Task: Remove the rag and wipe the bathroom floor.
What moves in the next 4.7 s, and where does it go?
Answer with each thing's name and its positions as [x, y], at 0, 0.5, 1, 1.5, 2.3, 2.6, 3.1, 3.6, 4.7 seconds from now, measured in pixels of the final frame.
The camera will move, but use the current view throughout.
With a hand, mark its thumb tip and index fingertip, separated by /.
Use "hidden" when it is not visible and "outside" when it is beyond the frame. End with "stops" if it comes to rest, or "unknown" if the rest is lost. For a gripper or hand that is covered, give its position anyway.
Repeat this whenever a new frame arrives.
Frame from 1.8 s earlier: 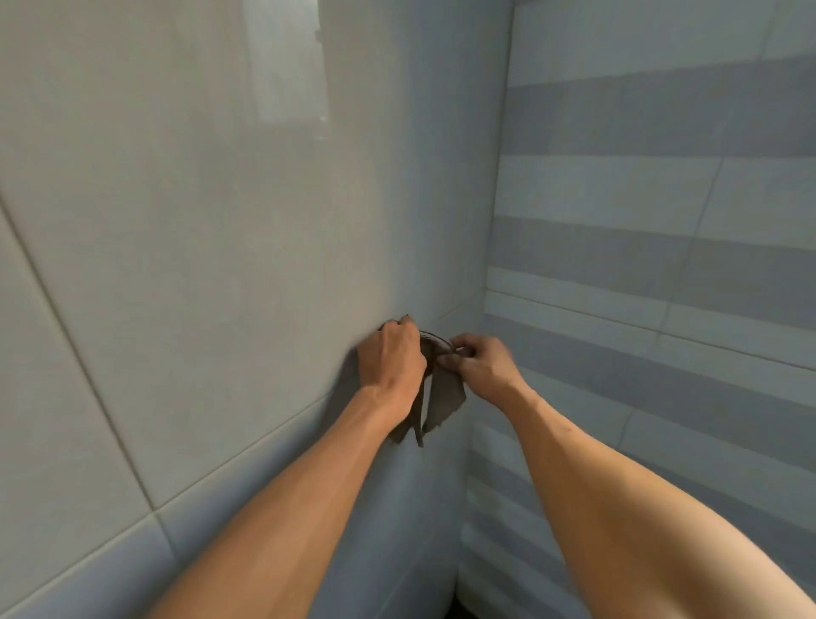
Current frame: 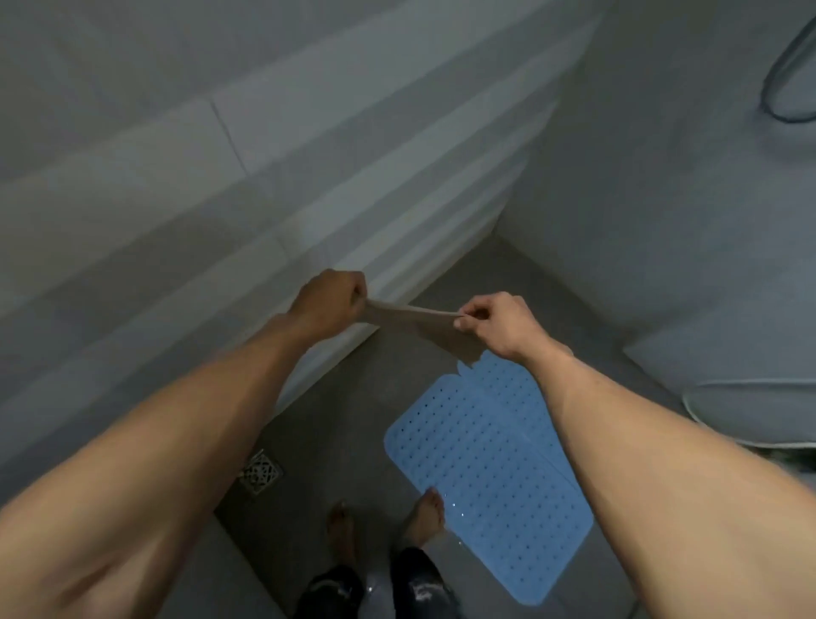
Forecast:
brown-grey rag: [418, 324] [365, 393] [379, 403] [373, 393] [428, 338] [449, 319] [451, 313] [454, 309] [525, 289]
left hand: [356, 294]/[362, 300] [344, 375]/[341, 373] [374, 367]/[377, 359] [365, 388]/[362, 375] [421, 335]/[419, 318] [444, 316]/[442, 299] [449, 308]/[446, 291] [451, 305]/[448, 289] [523, 284]/[517, 270]
right hand: [455, 320]/[456, 322] [393, 399]/[389, 399] [404, 386]/[407, 379] [382, 405]/[389, 393] [430, 347]/[444, 337] [452, 326]/[467, 317] [455, 317]/[470, 308] [455, 316]/[470, 309] [533, 294]/[543, 286]

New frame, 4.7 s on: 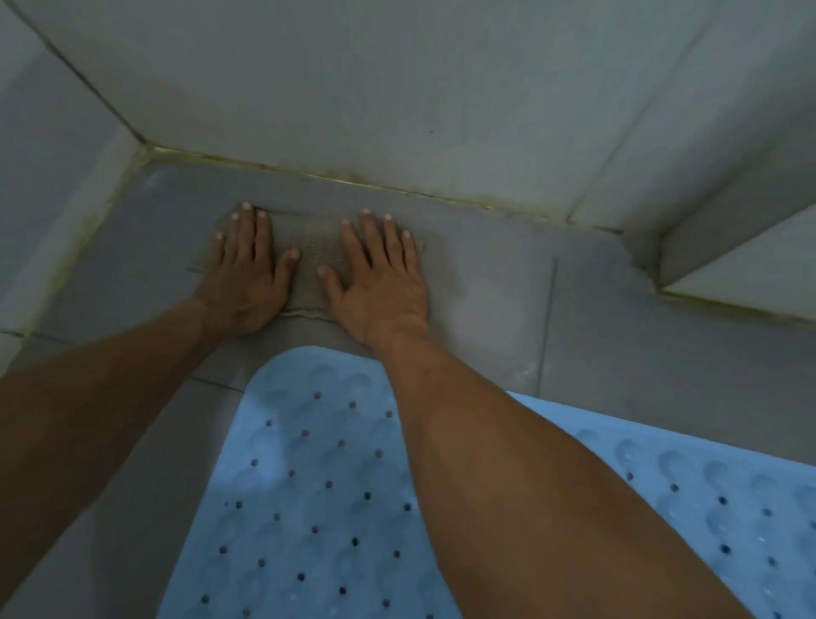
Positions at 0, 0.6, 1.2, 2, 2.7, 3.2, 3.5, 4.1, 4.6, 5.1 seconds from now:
brown-grey rag: [310, 259] [628, 343] outside outside outside outside outside outside outside outside
left hand: [291, 251]/[258, 217] [613, 334]/[555, 288] outside outside outside outside outside outside outside outside
right hand: [327, 267]/[349, 222] [670, 364]/[671, 305] outside outside outside outside outside outside outside outside

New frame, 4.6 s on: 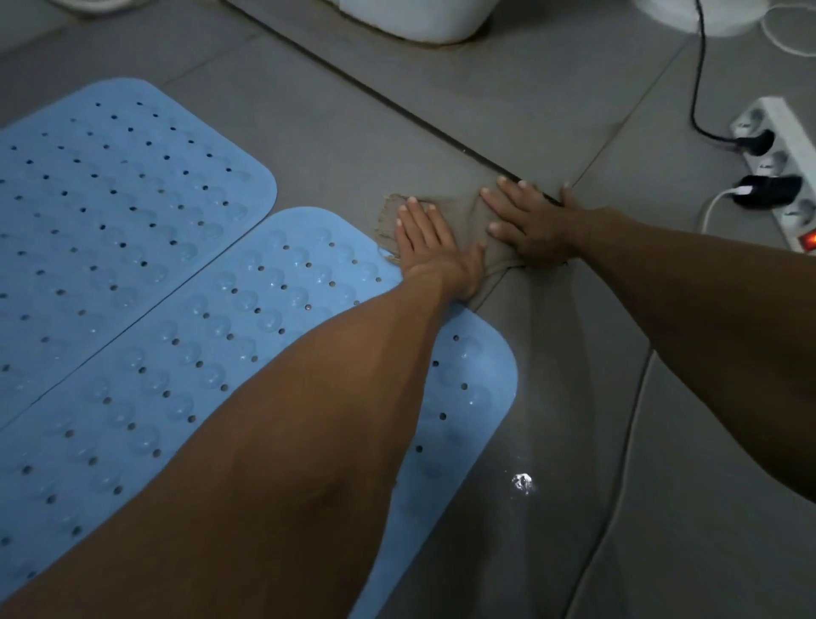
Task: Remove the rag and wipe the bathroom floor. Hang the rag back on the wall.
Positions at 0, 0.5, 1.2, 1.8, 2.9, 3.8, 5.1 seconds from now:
brown-grey rag: [468, 230] [516, 267] [587, 484] outside [162, 484] hidden hidden
left hand: [477, 239]/[425, 207] [525, 281]/[472, 242] [599, 515]/[548, 438] outside [106, 457]/[110, 470] unknown
right hand: [496, 229]/[484, 202] [548, 269]/[546, 232] [615, 492]/[631, 433] outside [333, 415]/[235, 385] unknown

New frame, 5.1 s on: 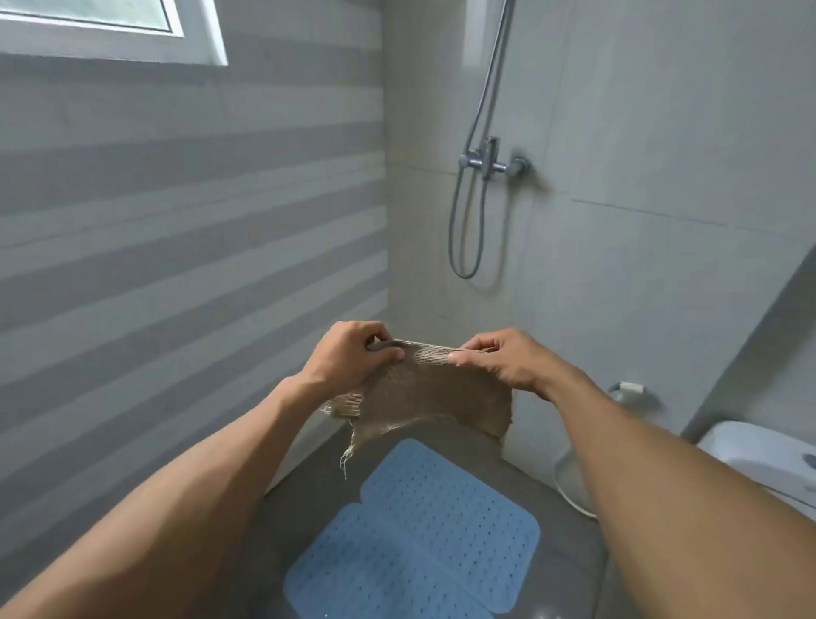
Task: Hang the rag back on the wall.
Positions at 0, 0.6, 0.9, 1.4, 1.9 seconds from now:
brown-grey rag: [423, 389] [148, 360] outside outside outside
left hand: [402, 353]/[387, 352] [102, 323]/[91, 324] outside outside outside
right hand: [448, 357]/[456, 363] [171, 306]/[188, 311] outside outside outside

